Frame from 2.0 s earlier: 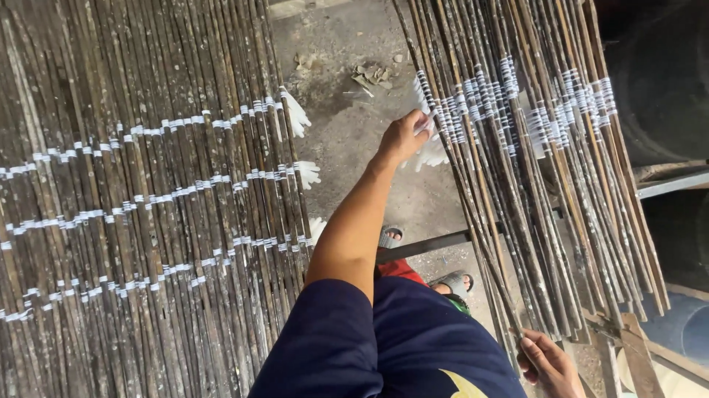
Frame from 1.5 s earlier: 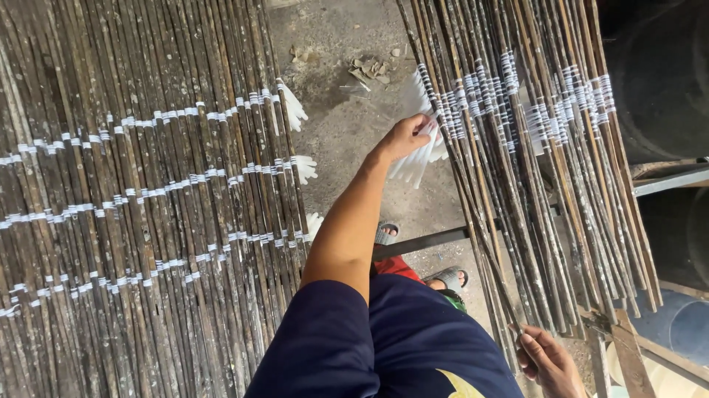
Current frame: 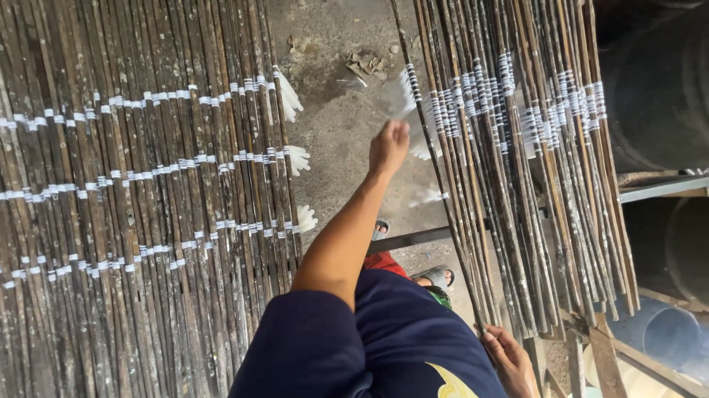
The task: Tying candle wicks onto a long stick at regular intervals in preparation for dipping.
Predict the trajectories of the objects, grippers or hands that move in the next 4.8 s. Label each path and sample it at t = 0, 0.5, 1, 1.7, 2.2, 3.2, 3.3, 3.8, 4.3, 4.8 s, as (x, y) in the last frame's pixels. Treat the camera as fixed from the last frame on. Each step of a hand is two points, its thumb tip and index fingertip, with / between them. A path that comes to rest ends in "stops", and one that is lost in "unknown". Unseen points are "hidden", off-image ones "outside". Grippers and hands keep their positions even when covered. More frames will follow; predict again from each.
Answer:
long dark stick with hanging white candles: (427, 135) (431, 133) (431, 133) (427, 134) (428, 132) (422, 130) (421, 131) (416, 125) (413, 128) (371, 97)
left hand: (405, 125)/(403, 130) (419, 117)/(414, 107) (417, 127)/(405, 111) (396, 104)/(403, 90) (420, 127)/(414, 124) (416, 110)/(424, 120) (416, 138)/(419, 143) (409, 128)/(412, 125) (408, 181)/(402, 187) (385, 227)/(378, 224)
right hand: (487, 335)/(476, 327) (496, 336)/(488, 331) (499, 334)/(486, 326) (491, 335)/(480, 326) (496, 332)/(487, 324) (484, 328)/(475, 325) (484, 326)/(475, 324) (473, 321)/(466, 318) (470, 331)/(459, 308) (486, 375)/(467, 351)

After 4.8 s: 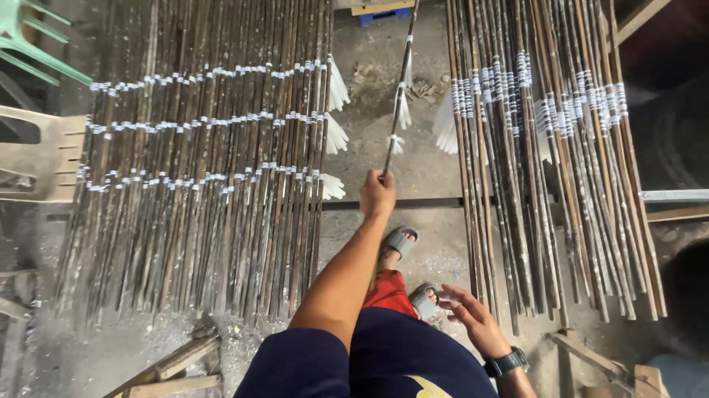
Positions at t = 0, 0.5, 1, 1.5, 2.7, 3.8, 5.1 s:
long dark stick with hanging white candles: (402, 88) (344, 101) (340, 119) (335, 115) (329, 118) stops
left hand: (389, 174)/(385, 175) (353, 218)/(345, 201) (340, 259)/(335, 257) (345, 269)/(335, 242) (465, 161)/(462, 170) (439, 109)/(437, 93) (433, 129)/(441, 132)
right hand: (454, 303)/(443, 287) (479, 337)/(467, 318) (496, 344)/(484, 320) (501, 347)/(495, 326) (475, 295)/(480, 281) (469, 272)/(465, 269) (468, 267)/(464, 262)

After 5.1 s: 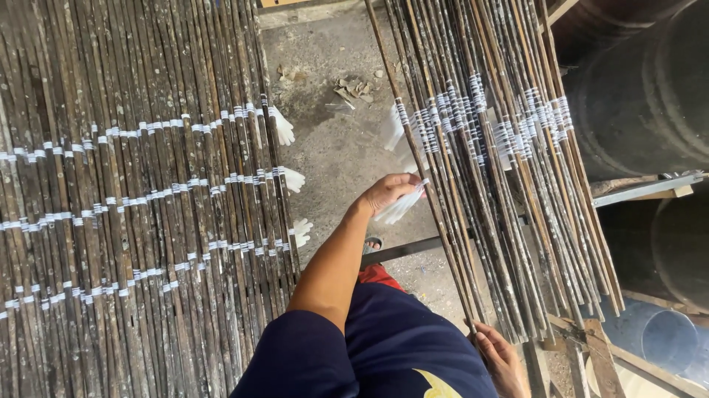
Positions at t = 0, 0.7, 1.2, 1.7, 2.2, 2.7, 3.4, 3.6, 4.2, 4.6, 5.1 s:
left hand: (415, 189)/(423, 188) (401, 138)/(398, 133) (404, 149)/(406, 146) (412, 187)/(405, 180) (411, 176)/(413, 172) (392, 142)/(387, 135) (419, 219)/(417, 220) (416, 218)/(419, 220) (412, 227)/(429, 227) (404, 150)/(401, 142) (398, 135)/(395, 124)

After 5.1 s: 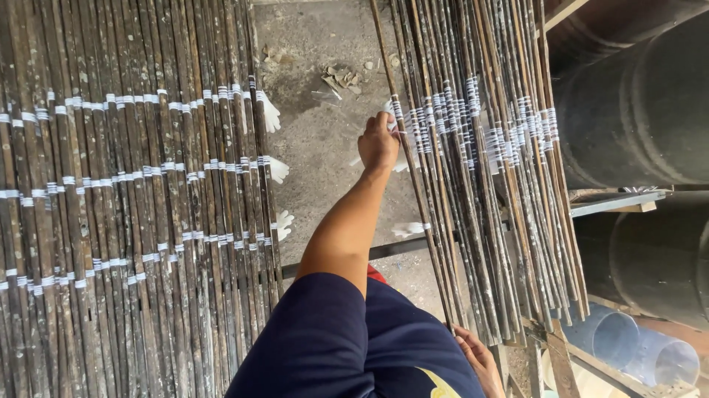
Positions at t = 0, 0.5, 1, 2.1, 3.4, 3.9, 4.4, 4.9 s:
left hand: (393, 132)/(391, 120) (402, 153)/(401, 156) (400, 175)/(402, 178) (389, 130)/(384, 128) (386, 135)/(384, 134) (394, 177)/(397, 176) (392, 179)/(396, 172) (398, 183)/(392, 174)

